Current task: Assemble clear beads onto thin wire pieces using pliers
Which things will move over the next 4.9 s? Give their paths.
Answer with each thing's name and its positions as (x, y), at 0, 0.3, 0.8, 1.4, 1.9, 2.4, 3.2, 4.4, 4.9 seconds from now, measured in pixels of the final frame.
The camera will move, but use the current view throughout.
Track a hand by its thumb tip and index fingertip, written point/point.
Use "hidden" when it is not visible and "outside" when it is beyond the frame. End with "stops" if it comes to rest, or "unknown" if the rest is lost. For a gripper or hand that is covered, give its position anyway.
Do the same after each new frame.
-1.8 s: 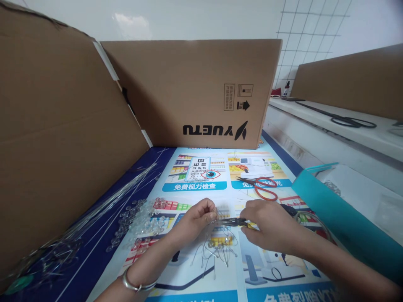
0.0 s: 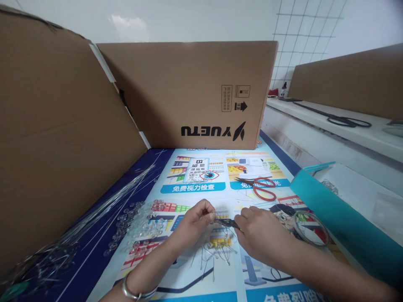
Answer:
yellow-handled needle-nose pliers: (230, 223) (231, 223) (232, 223) (232, 223) (233, 222) (239, 219) (242, 225) (235, 211) (234, 210)
clear bead and wire assembly: (216, 233) (215, 233) (216, 233) (216, 234) (216, 232) (217, 228) (217, 227) (222, 226) (225, 228)
left hand: (215, 214)/(214, 216) (215, 213)/(213, 216) (215, 215)/(214, 217) (217, 216)/(214, 218) (216, 215)/(214, 216) (215, 212)/(213, 214) (214, 212)/(212, 214) (220, 212)/(217, 216) (224, 216)/(219, 218)
right hand: (239, 227)/(241, 228) (240, 227)/(241, 228) (240, 227)/(242, 229) (241, 228)/(244, 230) (241, 227)/(243, 228) (248, 223)/(251, 224) (252, 228)/(251, 228) (235, 225)/(234, 220) (232, 222)/(233, 218)

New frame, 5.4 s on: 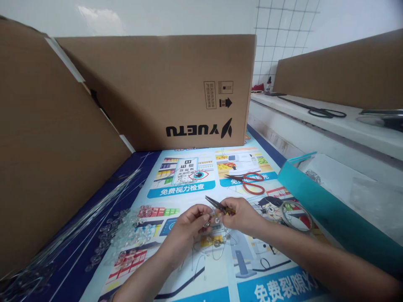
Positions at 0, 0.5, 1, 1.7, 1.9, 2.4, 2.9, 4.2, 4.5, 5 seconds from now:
yellow-handled needle-nose pliers: (221, 207) (219, 210) (222, 207) (222, 206) (223, 206) (222, 206) (222, 208) (221, 210) (221, 212) (223, 216)
clear bead and wire assembly: (213, 228) (215, 231) (216, 231) (214, 231) (215, 230) (214, 231) (214, 232) (213, 230) (206, 226) (207, 228)
left hand: (210, 214)/(211, 214) (212, 214)/(209, 217) (214, 216)/(210, 216) (215, 216)/(211, 210) (214, 214)/(212, 212) (216, 214)/(213, 213) (215, 218)/(210, 217) (210, 210)/(210, 216) (203, 207)/(203, 214) (203, 209)/(204, 214)
right hand: (220, 219)/(219, 217) (222, 220)/(217, 213) (220, 215)/(220, 208) (221, 217)/(222, 211) (222, 217)/(222, 210) (220, 216)/(221, 210) (220, 217)/(221, 211) (219, 219)/(220, 215) (228, 217)/(221, 211) (234, 218)/(231, 216)

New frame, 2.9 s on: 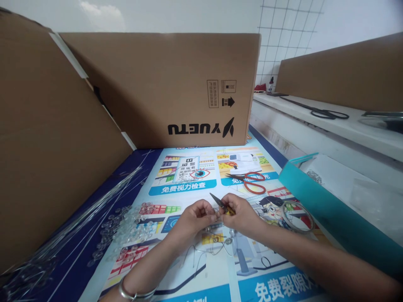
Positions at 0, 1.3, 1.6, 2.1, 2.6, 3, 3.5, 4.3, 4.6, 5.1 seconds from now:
yellow-handled needle-nose pliers: (224, 206) (223, 209) (223, 210) (225, 214) (225, 215) (225, 216) (226, 218) (225, 217) (228, 227) (220, 251)
clear bead and wire assembly: (215, 230) (215, 228) (208, 223) (208, 226) (209, 226) (208, 227) (208, 229) (208, 229) (202, 221) (200, 222)
left hand: (217, 216)/(212, 215) (212, 209)/(211, 214) (205, 205)/(205, 212) (205, 207)/(206, 212) (206, 209)/(207, 213) (206, 210)/(208, 214) (206, 211)/(207, 216) (206, 210)/(208, 215) (198, 202)/(200, 205) (199, 204)/(201, 206)
right hand: (221, 215)/(223, 209) (221, 217)/(221, 213) (230, 216)/(222, 209) (236, 216)/(233, 214) (237, 218)/(233, 216) (236, 220)/(233, 218) (236, 222)/(233, 224) (234, 220)/(233, 221) (235, 229)/(243, 232) (227, 257)/(239, 254)

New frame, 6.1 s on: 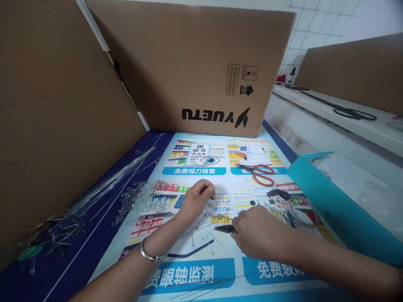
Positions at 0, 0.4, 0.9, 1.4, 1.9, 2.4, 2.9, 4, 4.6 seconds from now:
yellow-handled needle-nose pliers: (230, 228) (214, 231) (205, 234) (232, 201) (232, 193) (236, 195) (239, 191) (231, 195) (231, 196)
thin bent wire piece: (195, 232) (195, 232) (207, 213) (218, 196) (219, 188) (219, 192) (223, 186) (216, 191) (216, 191)
left hand: (213, 188)/(214, 191) (212, 187)/(213, 190) (211, 186)/(212, 189) (214, 188)/(215, 192) (219, 193)/(220, 195) (219, 195)/(218, 199) (216, 190)/(216, 193) stops
right hand: (235, 234)/(241, 233) (222, 241)/(227, 240) (222, 251)/(219, 249) (236, 208)/(240, 209) (242, 199)/(240, 199) (239, 198)/(245, 202) (242, 195)/(249, 199) (234, 200)/(238, 199) (235, 200)/(238, 200)

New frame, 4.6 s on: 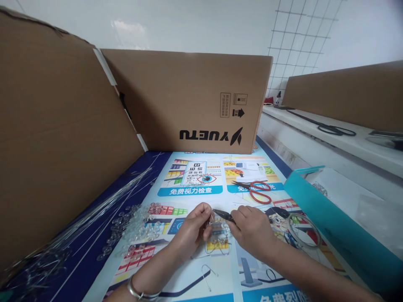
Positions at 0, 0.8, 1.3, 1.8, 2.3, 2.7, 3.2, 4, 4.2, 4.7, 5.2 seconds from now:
yellow-handled needle-nose pliers: (227, 216) (232, 217) (228, 223) (229, 226) stops
left hand: (211, 208)/(212, 216) (213, 211)/(212, 216) (213, 211)/(211, 216) (214, 213)/(213, 218) (215, 213)/(212, 220) stops
right hand: (231, 221)/(235, 221) (235, 222)/(238, 222) (234, 228)/(237, 229) (232, 231)/(236, 231) (233, 232)/(236, 232) (232, 231)/(237, 233) (233, 233)/(237, 235) (233, 233)/(237, 235) (233, 235)/(237, 236) (236, 229)/(239, 232) (233, 231)/(237, 232)

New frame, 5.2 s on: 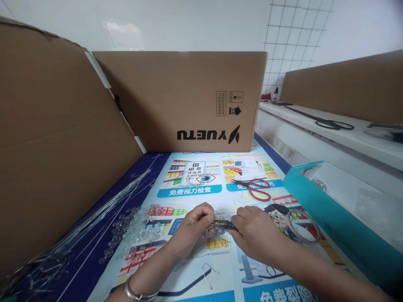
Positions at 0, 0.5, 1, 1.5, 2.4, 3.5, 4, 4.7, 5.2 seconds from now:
yellow-handled needle-nose pliers: (229, 225) (228, 229) (229, 229) (229, 229) (235, 213) (237, 213) (234, 217) stops
clear bead and wire assembly: (213, 228) (211, 236) (212, 235) (213, 235) (220, 229) stops
left hand: (214, 215)/(212, 221) (214, 220)/(211, 225) (216, 221)/(213, 226) (216, 220)/(213, 226) (213, 211)/(212, 217) (215, 214)/(216, 215) (220, 218)/(222, 220) (221, 219)/(221, 222) (218, 217)/(218, 218)
right hand: (232, 229)/(236, 230) (232, 235)/(237, 234) (235, 234)/(238, 234) (233, 234)/(238, 234) (230, 228)/(227, 222) (231, 225)/(232, 225) stops

